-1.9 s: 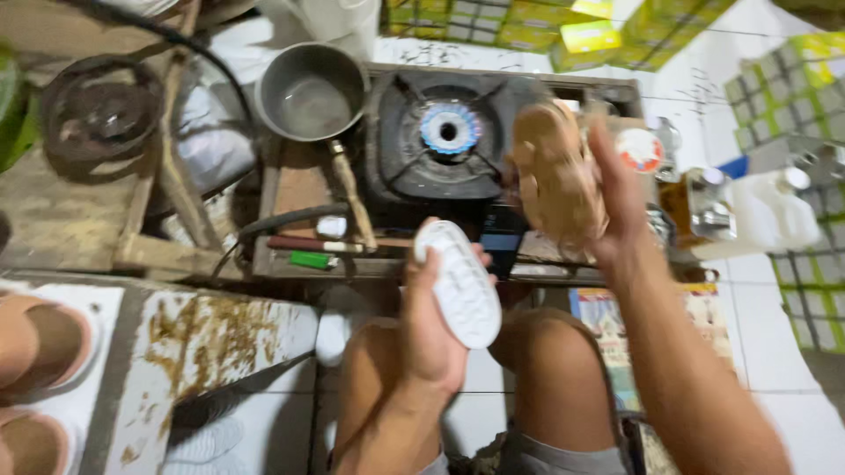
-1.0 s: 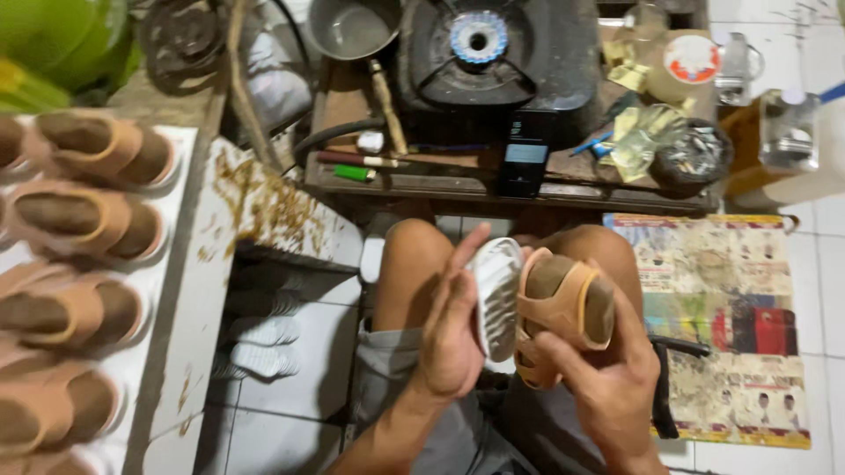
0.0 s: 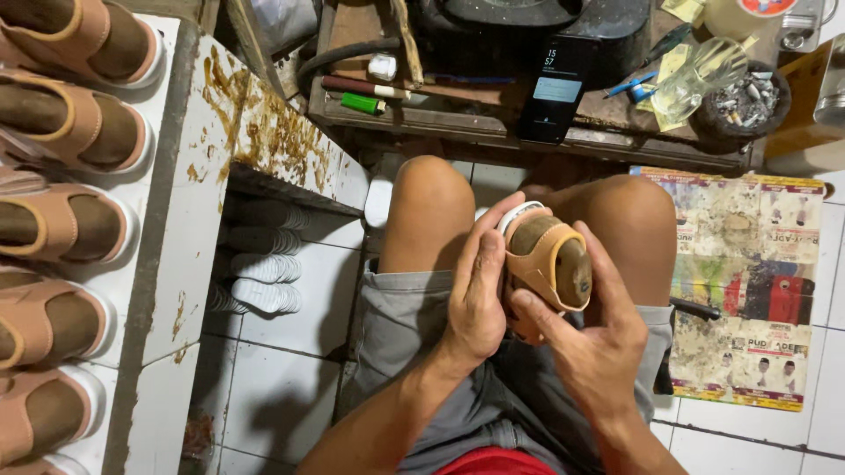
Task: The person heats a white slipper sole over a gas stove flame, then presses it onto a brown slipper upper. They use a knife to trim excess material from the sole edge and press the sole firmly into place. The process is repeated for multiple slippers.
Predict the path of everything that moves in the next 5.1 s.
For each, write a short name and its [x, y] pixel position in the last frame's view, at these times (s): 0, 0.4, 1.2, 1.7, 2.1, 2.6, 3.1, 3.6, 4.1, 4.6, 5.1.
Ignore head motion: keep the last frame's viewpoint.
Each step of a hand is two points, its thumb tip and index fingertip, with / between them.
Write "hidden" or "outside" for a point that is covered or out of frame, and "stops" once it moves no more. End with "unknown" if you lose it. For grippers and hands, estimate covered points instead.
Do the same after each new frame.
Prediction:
white slipper sole: [518, 218] [524, 252] [524, 278] [518, 282] [521, 285] [523, 277] [527, 285] [530, 293] [580, 332] [544, 380] [537, 371]
brown slipper upper on shoe last: [545, 264] [546, 309] [548, 336] [540, 342] [544, 342] [546, 336] [559, 338] [564, 342] [592, 385] [554, 432] [536, 428]
left hand: [487, 235]/[520, 199] [488, 274]/[528, 233] [485, 301]/[527, 256] [480, 305]/[521, 266] [482, 310]/[527, 270] [485, 299]/[530, 268] [492, 310]/[531, 279] [496, 328]/[519, 271] [525, 397]/[560, 326] [509, 371]/[551, 369] [496, 377]/[527, 376]
right hand: [520, 300]/[581, 230] [504, 338]/[581, 278] [501, 356]/[585, 303] [493, 363]/[578, 309] [497, 370]/[583, 308] [502, 360]/[584, 300] [517, 367]/[588, 304] [525, 376]/[592, 309] [597, 412]/[620, 375] [577, 449]/[599, 386] [548, 430]/[576, 382]

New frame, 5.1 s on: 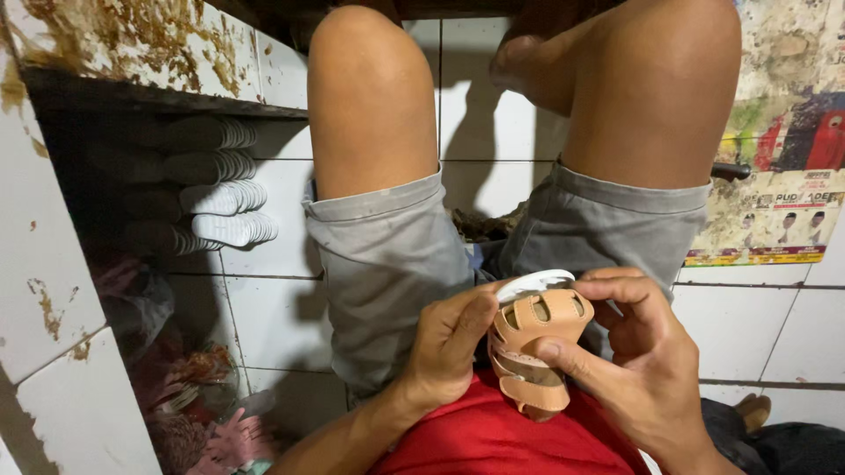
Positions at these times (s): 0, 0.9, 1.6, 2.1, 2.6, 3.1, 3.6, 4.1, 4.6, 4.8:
white slipper sole: [535, 282] [573, 191] [537, 68] [566, 277] [527, 236] [536, 245] [539, 243] [559, 218] [563, 241] [585, 214]
brown slipper upper on shoe last: [536, 346] [527, 221] [552, 21] [526, 165] [484, 271] [505, 288] [510, 279] [533, 263] [623, 270] [628, 265]
left hand: [486, 298]/[523, 287] [521, 232]/[494, 113] [582, 87]/outside [630, 330]/[652, 212] [437, 222]/[487, 184] [505, 299]/[515, 230] [542, 305]/[526, 242] [582, 290]/[549, 196] [549, 227]/[567, 210] [588, 279]/[577, 195]
right hand: [550, 347]/[581, 290] [526, 317]/[534, 232] [586, 88]/[621, 9] [604, 208]/[538, 192] [551, 271]/[557, 193] [566, 278]/[553, 229] [567, 266]/[566, 234] [578, 315]/[604, 239] [692, 348]/[638, 190] [667, 351]/[642, 196]

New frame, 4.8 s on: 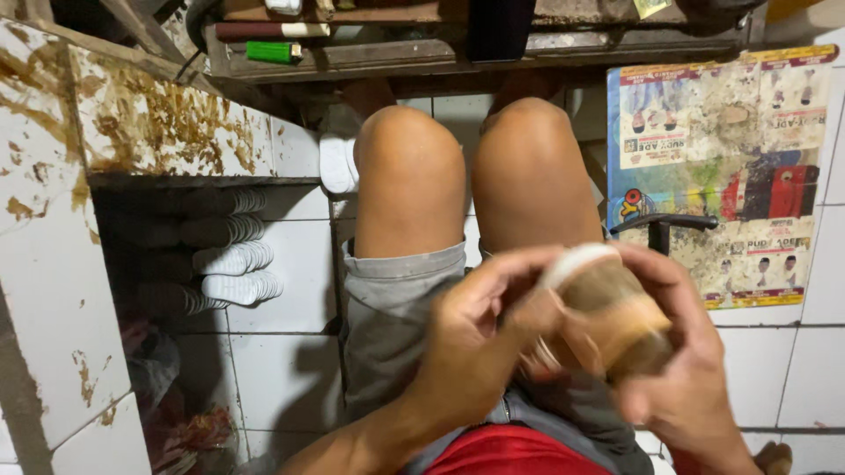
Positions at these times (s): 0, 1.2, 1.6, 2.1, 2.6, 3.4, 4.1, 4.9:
white slipper sole: [560, 274] [546, 268] [545, 269] [549, 262] [543, 244] [544, 262] [558, 264] [562, 264]
brown slipper upper on shoe last: [601, 319] [511, 273] [507, 273] [513, 269] [506, 265] [518, 289] [540, 289] [517, 281]
dark cobbler's hammer: [659, 224] [684, 260] [686, 284] [689, 342] [675, 336] [692, 251] [686, 183] [716, 327]
left hand: [566, 333]/[553, 257] [518, 267]/[524, 220] [494, 252]/[522, 211] [477, 222]/[505, 189] [452, 203]/[491, 183] [540, 336]/[521, 269] [564, 327]/[541, 274] [525, 255]/[528, 232]
right hand: [636, 398]/[611, 255] [595, 271]/[571, 242] [608, 315]/[575, 289] [613, 343]/[584, 315] [639, 345]/[583, 314] [670, 274]/[599, 268] [643, 255]/[598, 247] [626, 343]/[597, 316]

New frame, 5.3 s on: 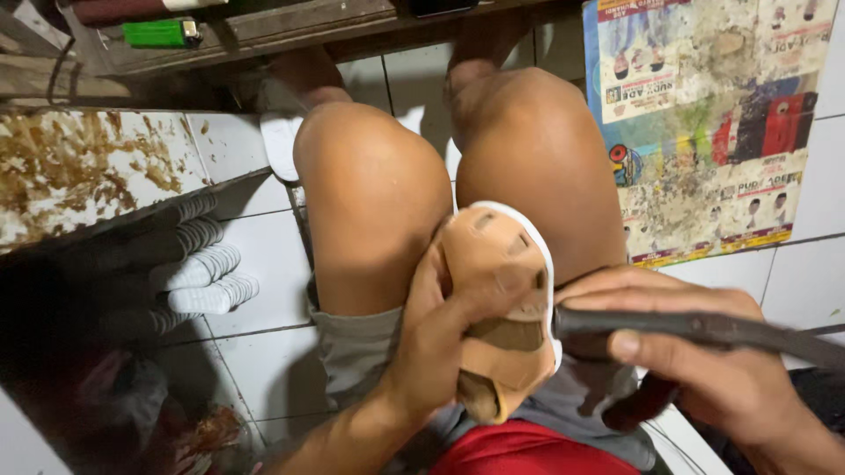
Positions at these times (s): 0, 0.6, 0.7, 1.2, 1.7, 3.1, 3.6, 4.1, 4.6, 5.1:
white slipper sole: [549, 290] [537, 266] [534, 262] [525, 250] [527, 234] [533, 265] [476, 196] [472, 135] [461, 136] [482, 157]
brown slipper upper on shoe last: [502, 310] [488, 295] [484, 293] [476, 292] [486, 296] [533, 298] [491, 282] [420, 188] [411, 181] [430, 202]
dark cobbler's hammer: [706, 330] [682, 387] [672, 375] [687, 316] [711, 312] [691, 163] [762, 41] [674, 272] [673, 256] [690, 226]
left hand: [513, 278]/[511, 239] [506, 273]/[494, 228] [505, 274]/[488, 227] [495, 253]/[490, 217] [513, 280]/[499, 243] [548, 338]/[560, 303] [430, 282]/[409, 201] [411, 139]/[386, 105] [447, 168]/[332, 119] [480, 211]/[372, 124]
right hand: [620, 346]/[576, 313] [587, 363]/[562, 320] [586, 363]/[558, 313] [585, 313]/[554, 274] [593, 296]/[569, 247] [622, 255]/[566, 244] [671, 103]/[593, 122] [628, 264]/[563, 218] [600, 254]/[555, 226] [612, 245]/[561, 226]

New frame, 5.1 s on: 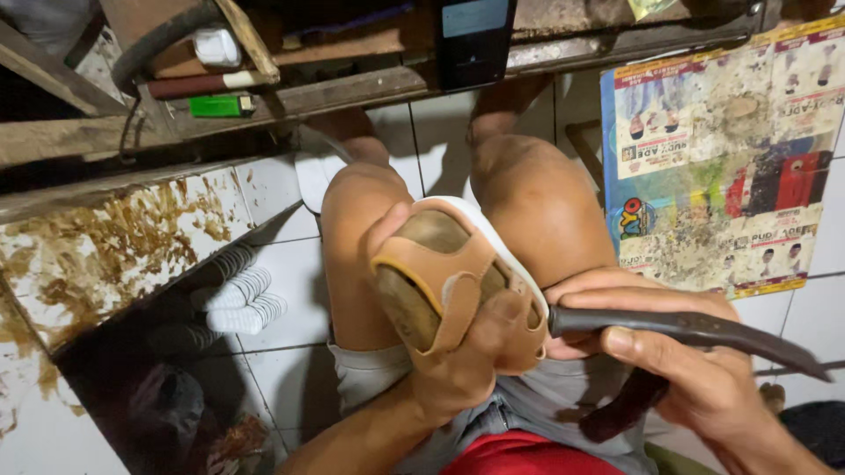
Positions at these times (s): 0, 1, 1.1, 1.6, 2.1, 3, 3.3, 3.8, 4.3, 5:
white slipper sole: [503, 251] [523, 317] [527, 315] [519, 301] [521, 301] [506, 310] [531, 296] [554, 321] [604, 451] [502, 260]
brown slipper upper on shoe last: [457, 288] [482, 342] [486, 337] [483, 332] [483, 332] [520, 369] [547, 356] [562, 381] [556, 455] [480, 181]
dark cobbler's hammer: [684, 327] [691, 318] [695, 314] [686, 337] [687, 353] [671, 191] [658, 198] [663, 210] stops
left hand: [500, 299]/[408, 215] [475, 340]/[480, 255] [485, 337]/[482, 259] [509, 335]/[499, 272] [508, 341]/[497, 272] outside/[512, 265] [602, 450]/[550, 264] [620, 473]/[582, 301] outside/[592, 424] [502, 295]/[489, 201]
right hand: [616, 333]/[572, 307] [620, 355]/[570, 330] [611, 344]/[579, 312] [583, 358]/[550, 319] [587, 353]/[564, 318] [656, 192]/[666, 158] [630, 195]/[653, 155] [557, 442]/[639, 335] outside/[555, 330] [536, 303]/[570, 152]

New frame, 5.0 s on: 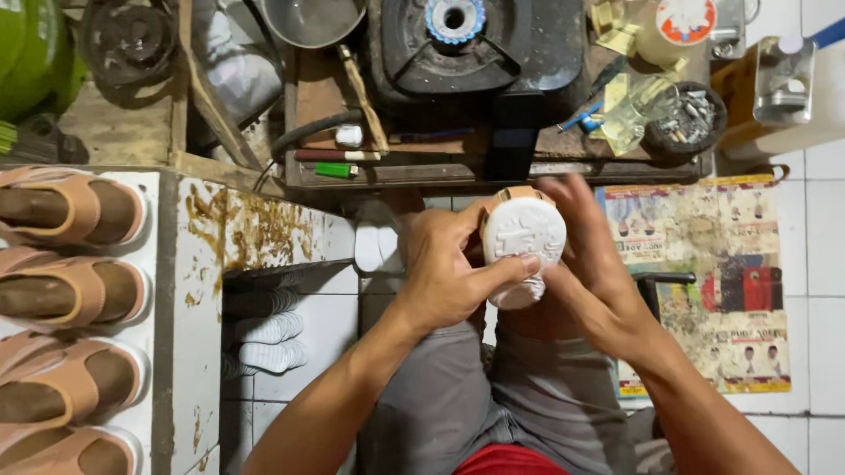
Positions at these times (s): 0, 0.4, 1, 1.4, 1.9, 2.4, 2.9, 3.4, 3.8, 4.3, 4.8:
white slipper sole: [524, 247] [510, 274] [529, 294] [479, 289] [501, 287] [497, 268] [503, 267] [508, 281] [559, 307] [585, 319] [649, 258]
brown slipper upper on shoe last: [515, 197] [510, 234] [528, 274] [519, 300] [526, 312] [519, 311] [520, 316] [528, 326] [561, 346] [578, 356] [678, 293]
left hand: [523, 267]/[518, 212] [511, 278]/[523, 241] [524, 317]/[523, 258] [454, 268]/[500, 217] [541, 338]/[482, 276] [528, 306]/[482, 279] [527, 299]/[491, 269] [530, 322]/[483, 290] [552, 376]/[503, 314] [556, 387]/[523, 321] [584, 346]/[560, 271]
right hand: [544, 272]/[565, 185] [522, 281]/[532, 230] [540, 302]/[533, 257] [524, 357]/[540, 282] [527, 341]/[569, 313] [514, 353]/[557, 315] [513, 366]/[558, 323] [526, 373]/[568, 335] [589, 363]/[615, 347] [622, 380]/[621, 363] [677, 323]/[714, 312]

